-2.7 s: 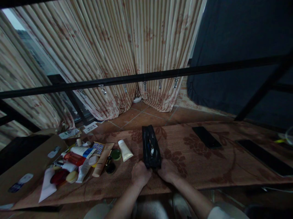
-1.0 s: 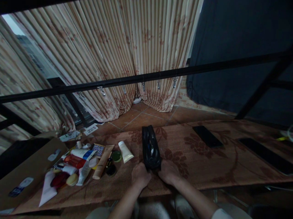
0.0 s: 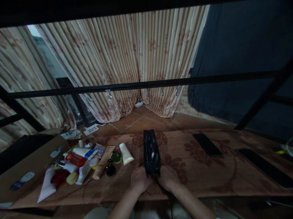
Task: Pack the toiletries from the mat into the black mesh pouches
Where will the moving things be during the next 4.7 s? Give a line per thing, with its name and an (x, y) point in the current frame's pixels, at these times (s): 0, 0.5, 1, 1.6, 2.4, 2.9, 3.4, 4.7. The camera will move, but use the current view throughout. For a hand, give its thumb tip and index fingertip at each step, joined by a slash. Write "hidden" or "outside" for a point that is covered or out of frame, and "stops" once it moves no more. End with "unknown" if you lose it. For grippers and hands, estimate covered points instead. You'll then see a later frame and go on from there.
black mesh pouch: (152, 152) (151, 151) (151, 158) (148, 162) (149, 160) (149, 159) (150, 159) (154, 156)
left hand: (146, 176)/(146, 173) (147, 175)/(146, 173) (144, 188)/(144, 180) (146, 192)/(145, 180) (144, 192)/(145, 187) (143, 191)/(145, 187) (146, 191)/(143, 179) (148, 180)/(148, 183)
right hand: (159, 175)/(160, 175) (159, 172)/(160, 174) (161, 184)/(158, 183) (161, 193)/(156, 180) (184, 205)/(174, 190) (183, 200)/(175, 190) (168, 188)/(168, 183) (155, 179)/(158, 180)

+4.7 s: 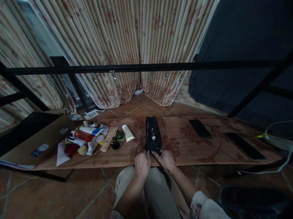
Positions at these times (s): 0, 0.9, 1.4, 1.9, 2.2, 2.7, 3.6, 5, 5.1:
left hand: (148, 152)/(147, 155) (147, 151)/(147, 151) (147, 152)/(149, 152) (149, 151)/(148, 148) (148, 150)/(149, 149) (148, 149)/(150, 149) (149, 148)/(149, 148) (149, 146)/(149, 141) (150, 146)/(149, 140)
right hand: (153, 152)/(155, 153) (153, 153)/(154, 156) (153, 153)/(156, 158) (153, 153)/(156, 158) (153, 154)/(157, 159) (153, 153)/(155, 157) (154, 152)/(155, 155) stops

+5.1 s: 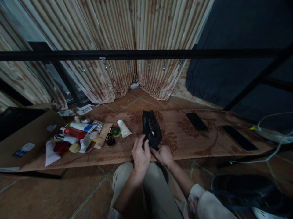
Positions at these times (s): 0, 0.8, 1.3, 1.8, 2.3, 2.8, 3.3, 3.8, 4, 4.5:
left hand: (147, 142)/(146, 136) (147, 140)/(148, 138) (146, 141)/(146, 140) (147, 141)/(147, 139) (147, 141)/(147, 139) (146, 141)/(148, 142) (146, 142)/(146, 139) (146, 143)/(145, 143) stops

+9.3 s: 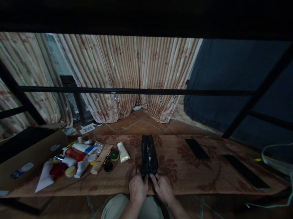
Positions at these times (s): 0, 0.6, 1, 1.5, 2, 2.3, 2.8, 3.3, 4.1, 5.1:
right hand: (152, 174)/(150, 179) (151, 175)/(149, 179) (152, 175)/(150, 180) (152, 174)/(151, 177) (153, 175)/(153, 174) (155, 174)/(155, 179) (155, 174)/(155, 180) (153, 174)/(155, 178) stops

